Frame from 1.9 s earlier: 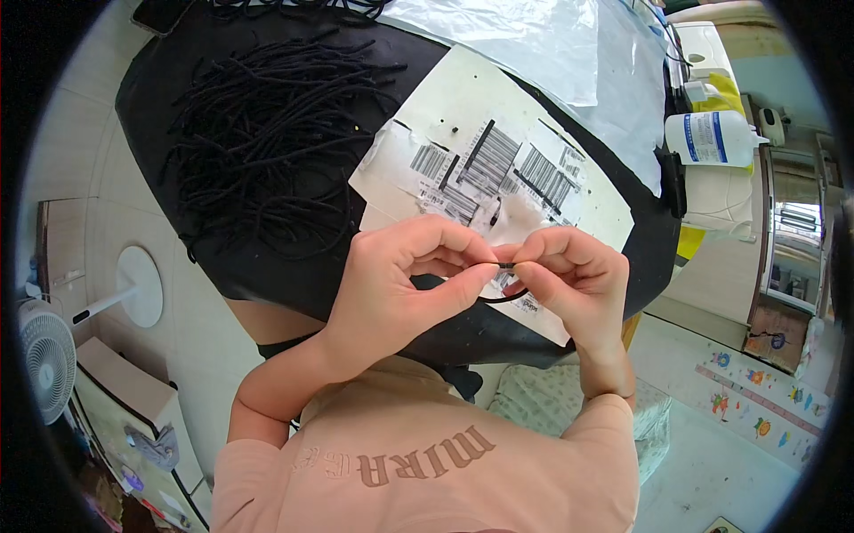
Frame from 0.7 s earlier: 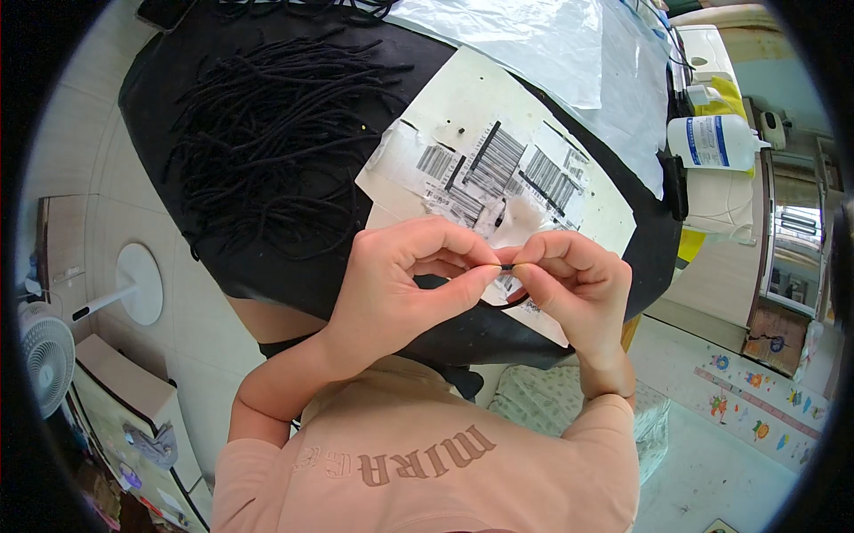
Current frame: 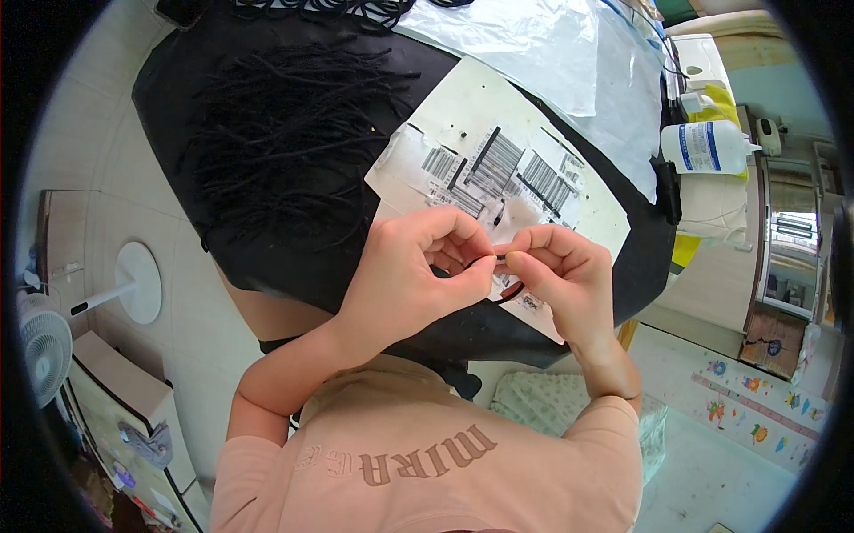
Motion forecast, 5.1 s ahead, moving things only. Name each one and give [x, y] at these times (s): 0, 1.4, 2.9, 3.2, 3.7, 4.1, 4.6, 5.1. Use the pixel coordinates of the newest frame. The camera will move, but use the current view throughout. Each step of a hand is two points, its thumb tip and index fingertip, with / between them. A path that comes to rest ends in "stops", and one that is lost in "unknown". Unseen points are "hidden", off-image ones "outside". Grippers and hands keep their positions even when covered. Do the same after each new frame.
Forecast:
black elastic hair tie cord: [500, 281] [448, 3] stops
black elastic hair tie cord: hidden hidden [538, 277] [522, 287] [516, 267] [514, 269] [516, 272] [512, 286]
left hand: [487, 264]/[483, 253] [355, 158]/[353, 125] [487, 267]/[490, 252] [496, 270]/[493, 257] [490, 271]/[497, 256] [490, 276]/[495, 263] [493, 272]/[494, 262] [486, 277]/[492, 264]
right hand: [513, 259]/[506, 247] [471, 2]/outside [586, 279]/[570, 263] [552, 274]/[547, 253] [535, 254]/[539, 243] [531, 255]/[537, 246] [532, 255]/[537, 246] [531, 272]/[522, 264]

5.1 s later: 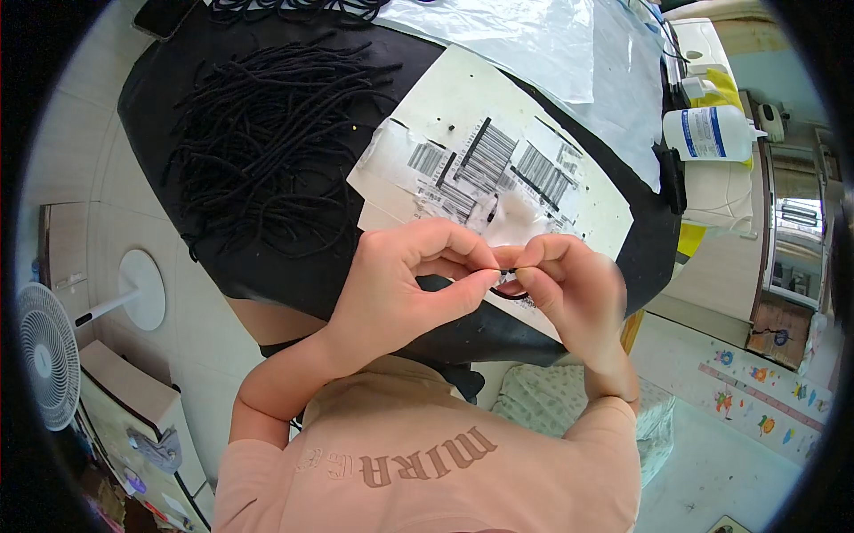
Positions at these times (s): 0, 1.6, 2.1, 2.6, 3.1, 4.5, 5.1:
black elastic hair tie cord: [507, 288] [504, 288] [491, 267] [470, 256] [450, 222] [463, 11] [467, 18]
left hand: [479, 279]/[485, 264] [480, 274]/[483, 260] [473, 251]/[475, 242] [443, 230]/[451, 233] [419, 207]/[420, 191] [343, 160]/[341, 135] [344, 164]/[342, 141]
right hand: [527, 272]/[517, 263] [520, 268]/[506, 252] [539, 250]/[541, 224] [539, 235]/[528, 221] [480, 205]/[483, 185] [444, 14]/[449, 2] outside

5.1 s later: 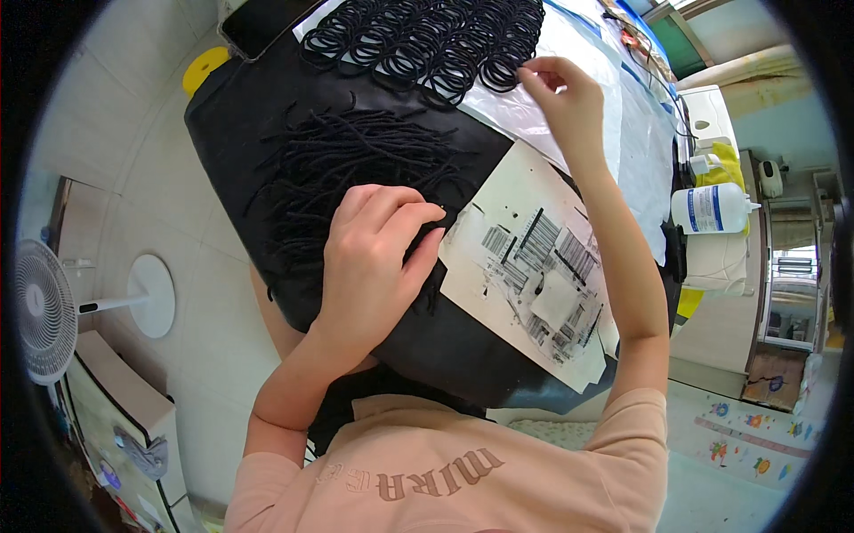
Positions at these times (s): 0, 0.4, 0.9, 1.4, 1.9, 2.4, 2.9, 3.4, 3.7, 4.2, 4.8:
black elastic hair tie cord: [525, 108] [526, 112] [525, 112] [502, 81] stops
black elastic hair tie cord: hidden hidden hidden hidden hidden hidden [577, 334] [598, 322] [562, 338] [554, 333] [547, 330]
left hand: [429, 233]/[434, 215] [427, 234]/[432, 216] [425, 233]/[430, 218] [431, 239]/[435, 219] [431, 240]/[437, 220] [422, 226]/[427, 211] [542, 327]/[550, 307] [560, 324]/[571, 306] [542, 316]/[546, 300] [534, 327]/[539, 316] [528, 329]/[533, 318]
right hand: [524, 77]/[526, 78] [569, 129]/[561, 135] [535, 108]/[536, 101] [524, 78]/[528, 84] [523, 78]/[527, 84] [545, 159]/[545, 157] [528, 345]/[540, 285] [644, 315]/[626, 299] [587, 328]/[592, 308] [565, 319]/[570, 309] [558, 315]/[565, 309]

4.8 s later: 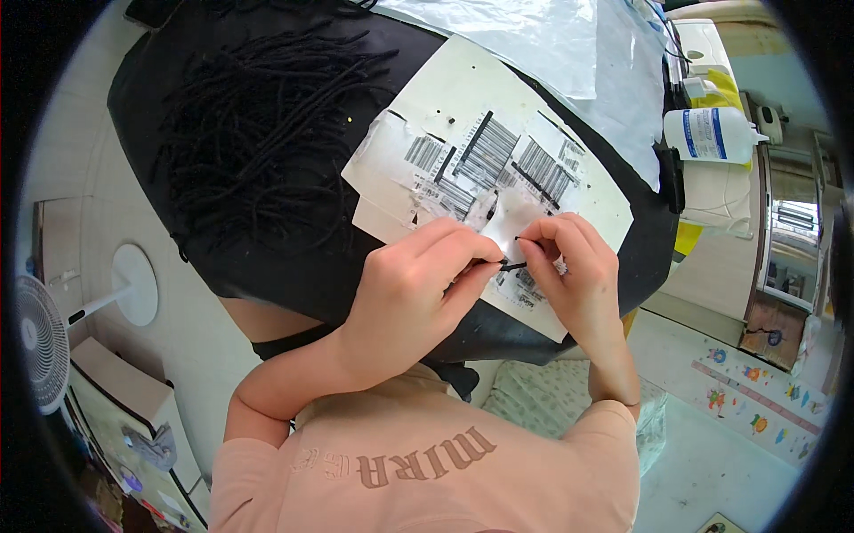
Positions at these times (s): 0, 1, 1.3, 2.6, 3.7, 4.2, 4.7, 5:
black elastic hair tie cord: [511, 266] [502, 290] [501, 293] [495, 293] [521, 388] [482, 101] outside outside
left hand: [485, 266]/[489, 253] [483, 277]/[486, 261] [481, 278]/[485, 261] [481, 278]/[485, 262] [492, 310]/[493, 297] [348, 151]/[383, 116] [331, 149]/[345, 129] [333, 152]/[348, 135]
right hand: [527, 247]/[535, 240] [523, 271]/[515, 257] [520, 270]/[513, 257] [515, 271]/[507, 259] [534, 286]/[535, 261] [489, 113]/[478, 106] outside outside

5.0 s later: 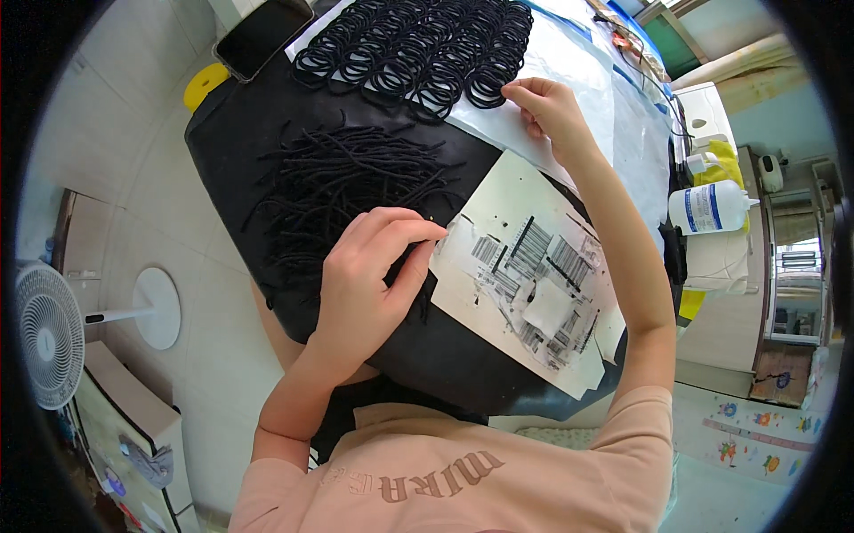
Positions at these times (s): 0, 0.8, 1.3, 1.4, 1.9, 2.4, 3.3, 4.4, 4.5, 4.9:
black elastic hair tie cord: hidden hidden [554, 324] [564, 323] [557, 341] [545, 327] [540, 340] stops
left hand: [418, 242]/[434, 231] [420, 236]/[418, 233] [525, 337]/[534, 318] [528, 335]/[539, 320] [533, 322]/[532, 301] [524, 332]/[524, 321] stops
right hand: [505, 91]/[505, 95] [524, 243]/[523, 231] [566, 336]/[570, 310] [590, 327]/[589, 311] [591, 340]/[590, 314] [565, 318]/[563, 305] [557, 321]/[563, 313] [553, 331]/[548, 320] stops

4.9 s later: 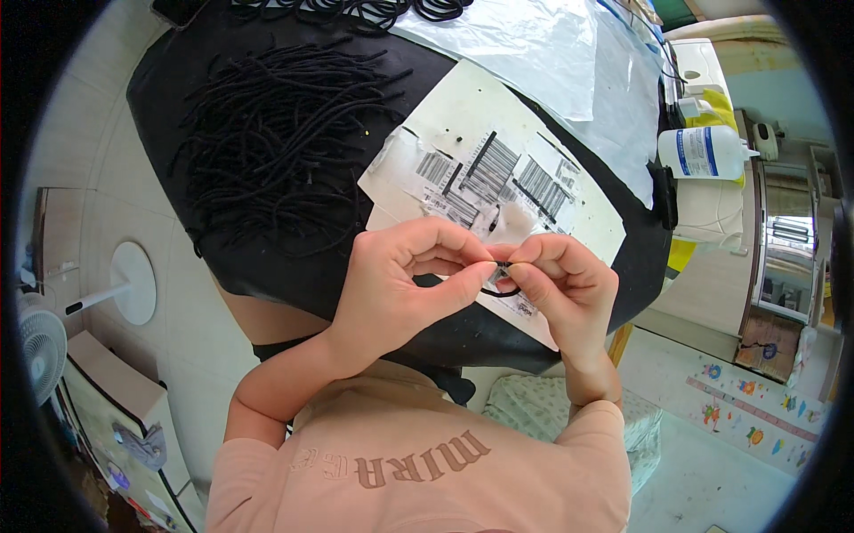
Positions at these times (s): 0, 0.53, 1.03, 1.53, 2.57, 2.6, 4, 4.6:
black elastic hair tie cord: [500, 282] [497, 283] [494, 285] [494, 299] [436, 14] stops
black elastic hair tie cord: hidden hidden hidden hidden hidden hidden [551, 264] [520, 283]
left hand: [477, 271]/[480, 255] [480, 271]/[482, 258] [481, 269]/[483, 255] [476, 250]/[482, 244] [369, 169]/[365, 142] [369, 169]/[365, 143] [509, 257]/[520, 230] [494, 276]/[492, 264]
right hand: [517, 269]/[510, 254] [517, 269]/[511, 254] [512, 270]/[509, 254] [505, 258]/[501, 245] [463, 13]/[468, 20] [463, 12]/[469, 19] [587, 269]/[587, 248] [547, 273]/[550, 255]

